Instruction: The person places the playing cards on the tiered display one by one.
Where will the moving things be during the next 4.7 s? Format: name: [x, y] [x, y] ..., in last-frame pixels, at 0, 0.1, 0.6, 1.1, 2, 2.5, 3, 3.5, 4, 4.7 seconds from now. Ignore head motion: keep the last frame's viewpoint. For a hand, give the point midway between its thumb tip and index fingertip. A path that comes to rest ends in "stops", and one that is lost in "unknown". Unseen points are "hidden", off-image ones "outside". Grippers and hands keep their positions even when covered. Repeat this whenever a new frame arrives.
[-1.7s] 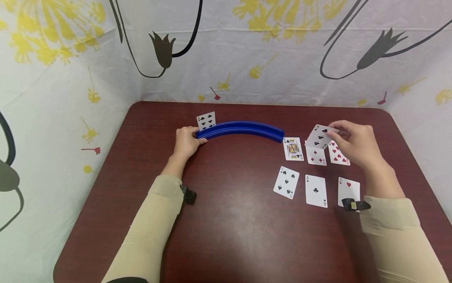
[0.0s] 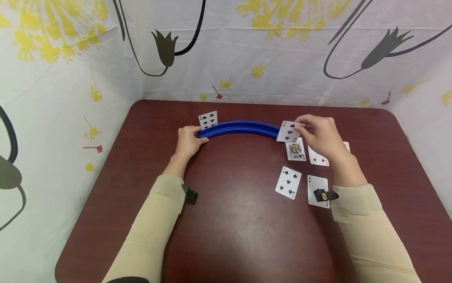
black three playing card: [289, 131] [287, 131] [279, 128] [270, 128] [258, 130] [251, 130] [241, 128] [232, 128] [227, 128] [220, 128]
right hand: [300, 125] [297, 124] [288, 121] [278, 122] [265, 125] [259, 124] [249, 121] [239, 121] [234, 120] [227, 121]

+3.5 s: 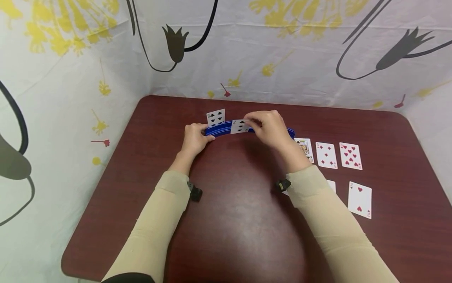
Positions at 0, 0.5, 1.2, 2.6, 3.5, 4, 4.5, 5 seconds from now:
black three playing card: [240, 127] [235, 127] [227, 126] [218, 126] stops
right hand: [248, 120] [243, 119] [236, 120] [227, 122] [244, 121] [257, 123] [264, 126] [274, 128]

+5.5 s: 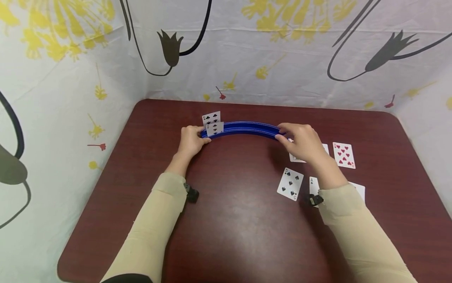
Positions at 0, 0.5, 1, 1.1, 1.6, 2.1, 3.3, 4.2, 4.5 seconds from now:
right hand: [281, 132] [291, 133] [302, 135] [305, 136] [314, 137] [324, 138] [346, 144] [348, 151] [347, 151]

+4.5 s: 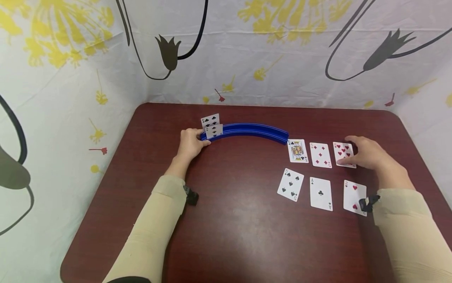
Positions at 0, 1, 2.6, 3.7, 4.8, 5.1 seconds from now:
nine of hearts playing card: [344, 154] [345, 153] [346, 135] [326, 125] [305, 120] [300, 119]
right hand: [347, 151] [347, 149] [361, 130] [341, 119] [321, 114] [315, 112]

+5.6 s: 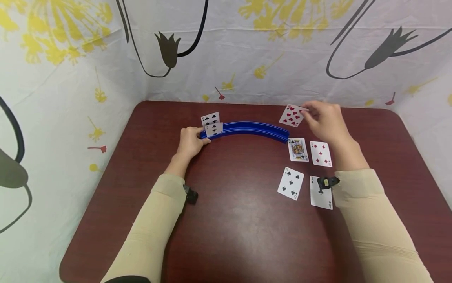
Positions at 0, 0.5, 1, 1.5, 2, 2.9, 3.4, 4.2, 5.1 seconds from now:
nine of hearts playing card: [292, 116] [282, 114] [272, 115] [264, 116] [257, 115] [245, 116] [239, 116] stops
right hand: [306, 109] [296, 107] [284, 108] [275, 108] [267, 108] [254, 109] [247, 109] [243, 110] [257, 109]

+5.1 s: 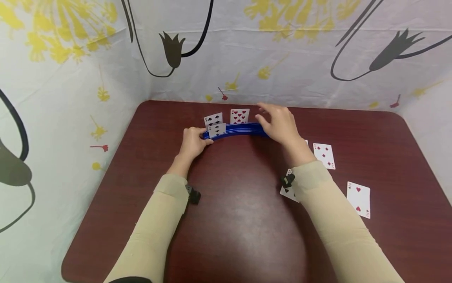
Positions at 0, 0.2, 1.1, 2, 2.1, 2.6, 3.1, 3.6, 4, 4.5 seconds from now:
right hand: [261, 110] [265, 110] [285, 115] [304, 126] [306, 127] [314, 133] [321, 139] [329, 145] [335, 151] [343, 159]

